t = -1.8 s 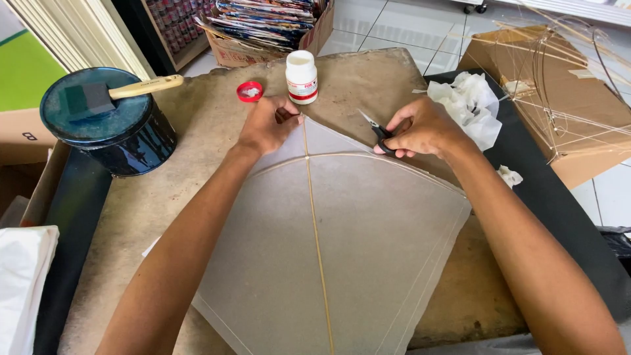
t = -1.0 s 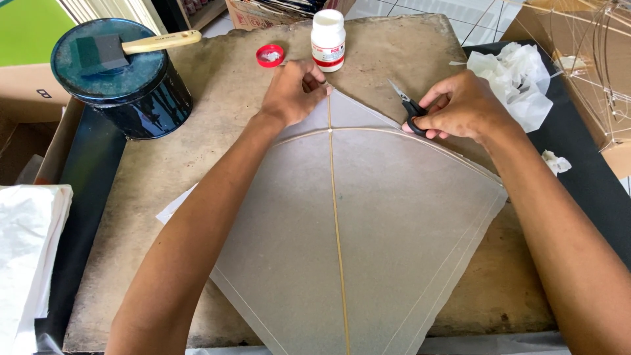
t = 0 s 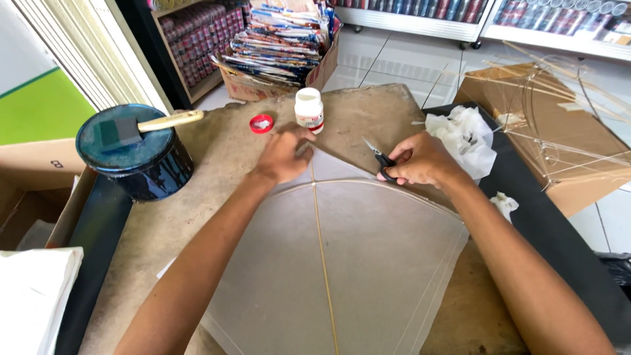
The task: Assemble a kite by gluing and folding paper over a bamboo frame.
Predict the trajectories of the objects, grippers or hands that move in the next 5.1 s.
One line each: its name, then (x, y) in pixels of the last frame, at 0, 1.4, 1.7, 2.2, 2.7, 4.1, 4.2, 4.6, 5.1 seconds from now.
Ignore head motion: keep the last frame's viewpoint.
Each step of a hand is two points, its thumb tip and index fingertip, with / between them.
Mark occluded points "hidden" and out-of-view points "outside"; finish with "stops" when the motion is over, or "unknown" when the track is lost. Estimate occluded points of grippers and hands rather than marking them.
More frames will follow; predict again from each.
white paper kite with bamboo frame: (323, 258) (327, 263) (328, 262) (320, 258) (312, 247) (307, 247) (308, 247) (306, 248) (308, 242)
black thread snips: (382, 160) (425, 158) (432, 157) (429, 157) (441, 151) hidden hidden hidden hidden
left hand: (310, 150)/(315, 139) (320, 189)/(308, 163) (359, 191)/(361, 169) (427, 186)/(427, 177) (438, 183)/(428, 182) (428, 161)/(432, 151) (427, 162)/(431, 154) (438, 167)/(444, 163) (408, 178)/(406, 170)
right hand: (384, 177)/(387, 161) (430, 174)/(431, 164) (433, 175)/(438, 163) (433, 173)/(434, 163) (449, 165)/(455, 158) (449, 184)/(457, 176) (445, 186)/(455, 170) (444, 185)/(450, 169) (446, 200)/(446, 183)

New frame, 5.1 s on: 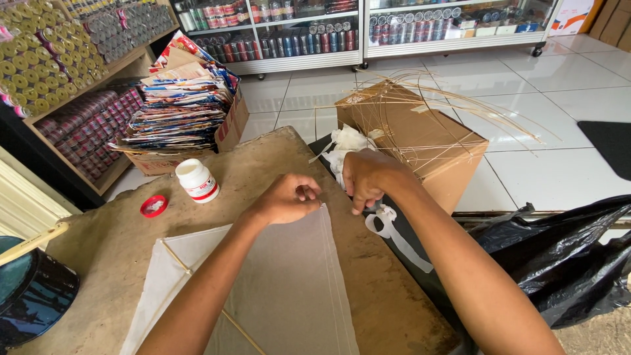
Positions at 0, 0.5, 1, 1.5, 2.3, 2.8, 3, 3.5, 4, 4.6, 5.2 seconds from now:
white paper kite with bamboo frame: (245, 301) (243, 302) (245, 302) (242, 302) (246, 304) (271, 303) (275, 301) (280, 291) (286, 289) (280, 276) (280, 278)
long curled white paper strip: (392, 235) (392, 235) (390, 230) (370, 214) (363, 206) (366, 206) (366, 206) (366, 206) (366, 206) hidden hidden
left hand: (320, 206)/(318, 198) (321, 209)/(323, 205) (328, 213)/(322, 208) (326, 212)/(322, 207) (328, 213)/(322, 210) (311, 197)/(312, 191) (307, 192)/(308, 187) (304, 183)/(308, 176) (351, 262)/(338, 215) (361, 323)/(376, 267) (352, 311)/(360, 285)
right hand: (356, 214)/(353, 199) (352, 211)/(359, 198) (370, 225)/(370, 212) (349, 184)/(349, 186) (347, 182)/(344, 184) (336, 181)/(336, 185) (337, 183)/(338, 189) (334, 190)/(337, 196) (337, 199)/(332, 199) (349, 212)/(340, 216) (348, 223)/(344, 228)

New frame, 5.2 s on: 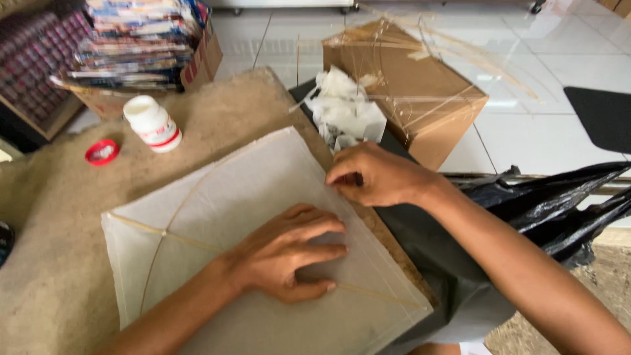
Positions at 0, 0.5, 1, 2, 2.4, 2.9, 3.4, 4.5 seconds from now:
white glue jar with red label: (153, 124) (153, 124) (153, 124) (153, 124) (153, 124) (153, 124) (153, 124) (172, 125)
left hand: (334, 284)/(343, 255) (333, 292)/(370, 254) (322, 279)/(361, 270) (310, 280)/(342, 290) (334, 265)/(340, 258) (330, 241)/(320, 194) (237, 158)/(226, 150) (196, 143)/(158, 118)
right hand: (333, 187)/(328, 193) (334, 191)/(330, 193) (335, 192)/(329, 197) (333, 191)/(333, 195) (335, 197)/(334, 198) (338, 195)/(329, 192) (295, 171)/(292, 171) (197, 138)/(183, 121)

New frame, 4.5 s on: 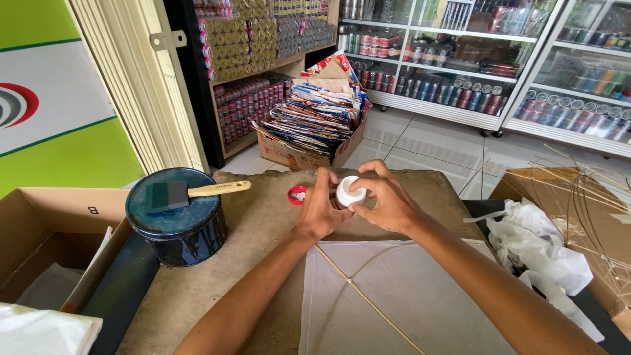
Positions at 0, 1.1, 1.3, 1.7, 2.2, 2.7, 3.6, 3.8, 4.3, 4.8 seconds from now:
right hand: (355, 208)/(351, 192) (358, 213)/(359, 205) (358, 214)/(360, 205) (358, 213)/(361, 202) (359, 213)/(360, 205) (359, 214)/(360, 204) (361, 209)/(360, 197) stops

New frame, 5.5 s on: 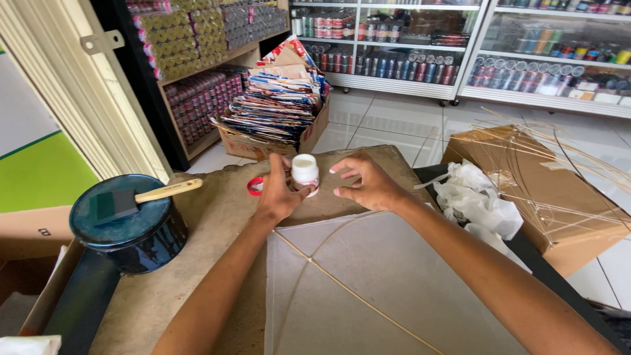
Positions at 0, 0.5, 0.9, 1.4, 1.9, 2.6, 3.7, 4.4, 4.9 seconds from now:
left hand: (312, 191)/(287, 167) (388, 222)/(393, 211) (428, 239)/(432, 219) (420, 241)/(427, 222) (423, 242)/(429, 222) (447, 281)/(454, 247) (418, 249)/(423, 220) (412, 251)/(422, 221) (412, 250)/(423, 222)
right hand: (337, 193)/(332, 172) (413, 202)/(408, 184) (451, 219)/(446, 207) (451, 221)/(441, 210) (451, 227)/(441, 216) (453, 232)/(441, 220) (435, 219)/(422, 207) (433, 220)/(420, 207) (441, 218)/(420, 208)

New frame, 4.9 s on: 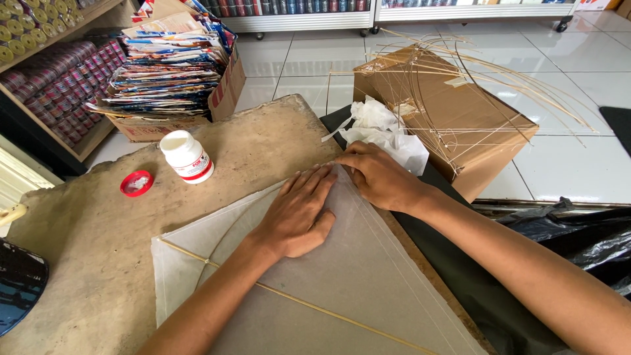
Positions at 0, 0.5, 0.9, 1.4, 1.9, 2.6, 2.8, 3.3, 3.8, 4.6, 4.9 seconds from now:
left hand: (328, 213)/(337, 178) (326, 215)/(336, 178) (326, 215)/(336, 178) (325, 216)/(337, 178) (325, 216)/(337, 178) (327, 213)/(337, 178) (322, 211)/(337, 180) (318, 210)/(335, 185) stops
right hand: (354, 170)/(333, 162) (356, 171)/(333, 164) (356, 172)/(334, 165) (357, 173)/(334, 165) (357, 173)/(334, 166) (358, 174)/(335, 168) (357, 174)/(335, 168) (357, 175)/(335, 172) (354, 175)/(335, 177) (374, 191)/(359, 199) (374, 181)/(358, 189)

